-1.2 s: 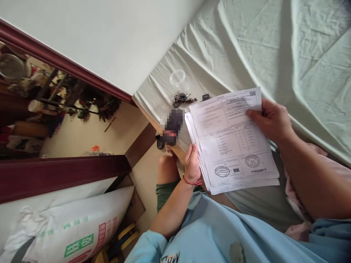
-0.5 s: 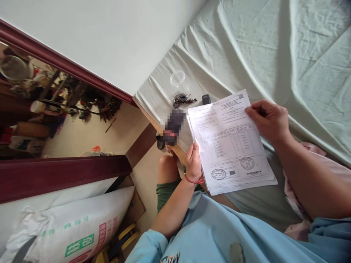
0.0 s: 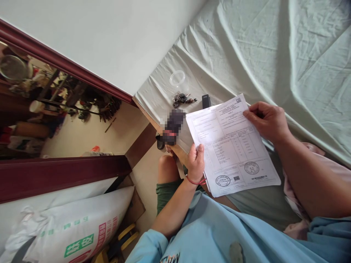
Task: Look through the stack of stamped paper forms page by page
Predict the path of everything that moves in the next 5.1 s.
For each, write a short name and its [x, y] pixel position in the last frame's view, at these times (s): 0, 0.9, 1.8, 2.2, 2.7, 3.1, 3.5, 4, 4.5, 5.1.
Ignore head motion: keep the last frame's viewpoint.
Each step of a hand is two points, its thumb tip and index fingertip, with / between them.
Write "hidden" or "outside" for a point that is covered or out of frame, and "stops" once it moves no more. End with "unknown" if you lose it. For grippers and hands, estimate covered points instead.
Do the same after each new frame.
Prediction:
stack of stamped paper forms: [230, 146] [244, 156] [241, 155] [242, 154] [239, 154] [236, 154] [234, 156] stops
left hand: [201, 144]/[204, 143] [218, 155]/[213, 159] [212, 157]/[212, 162] [212, 158]/[213, 161] [212, 156]/[211, 162] [210, 156]/[212, 154] [205, 155]/[209, 155] [204, 147]/[206, 150] [200, 147]/[205, 152] [203, 149]/[206, 154]
right hand: [242, 113]/[248, 117] [234, 118]/[220, 113] [222, 111]/[214, 115] [227, 107]/[217, 110] [219, 110]/[207, 114] [215, 111]/[205, 115] [213, 111]/[208, 116] [211, 114]/[208, 117] [208, 116]/[206, 120] [202, 118]/[199, 119]

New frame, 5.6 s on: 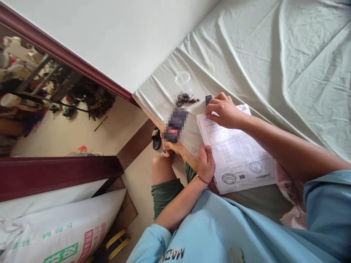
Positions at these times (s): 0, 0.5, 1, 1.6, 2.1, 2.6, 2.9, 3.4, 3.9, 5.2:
stack of stamped paper forms: [236, 149] [234, 147] [235, 146] [235, 147] [235, 150] [240, 157] [242, 160] [238, 152] [238, 151] [238, 159]
left hand: [210, 144]/[209, 151] [210, 144]/[210, 150] [210, 145]/[210, 151] [210, 144]/[210, 151] [209, 149]/[209, 155] [212, 140]/[217, 143] [212, 138]/[214, 144] [209, 136]/[210, 141] [210, 131]/[212, 139] [209, 139]/[210, 149]
right hand: [208, 115]/[207, 118] [206, 113]/[206, 117] [204, 112]/[202, 115] [203, 113]/[203, 118] [205, 115]/[204, 121] [218, 118]/[218, 124] [223, 121]/[221, 126] [220, 117]/[219, 121] [221, 114]/[220, 117] [245, 106]/[245, 99]

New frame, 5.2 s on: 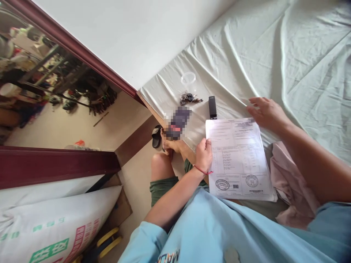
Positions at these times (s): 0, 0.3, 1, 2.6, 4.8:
stack of stamped paper forms: [237, 158] [238, 155] [242, 156] [236, 152] [239, 146]
left hand: [211, 138]/[211, 147] [210, 139]/[210, 147] [218, 135]/[219, 135] [209, 140]/[206, 143] [206, 138]/[194, 129]

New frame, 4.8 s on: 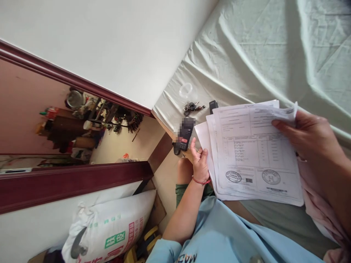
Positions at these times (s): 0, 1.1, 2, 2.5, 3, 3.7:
left hand: [208, 147]/[198, 138] [206, 147]/[204, 146] [211, 149]/[211, 152] stops

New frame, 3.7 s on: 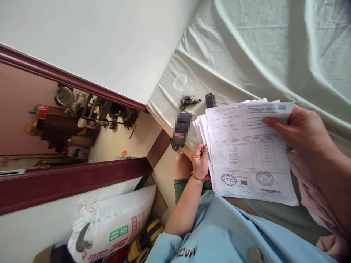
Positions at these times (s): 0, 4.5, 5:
stack of stamped paper forms: [248, 152] [249, 147] [248, 144]

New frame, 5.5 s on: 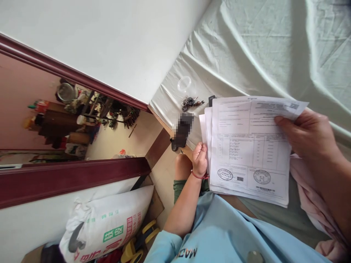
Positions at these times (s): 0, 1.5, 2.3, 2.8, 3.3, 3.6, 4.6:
stack of stamped paper forms: [250, 148] [245, 152] [248, 153] [247, 150] [245, 150] [244, 153] [240, 154]
right hand: [274, 119]/[271, 111] [269, 121]/[267, 116] [268, 121]/[266, 117] [273, 120]/[271, 116] [269, 120]/[268, 115] [271, 118]/[273, 118] [261, 119]/[262, 109]

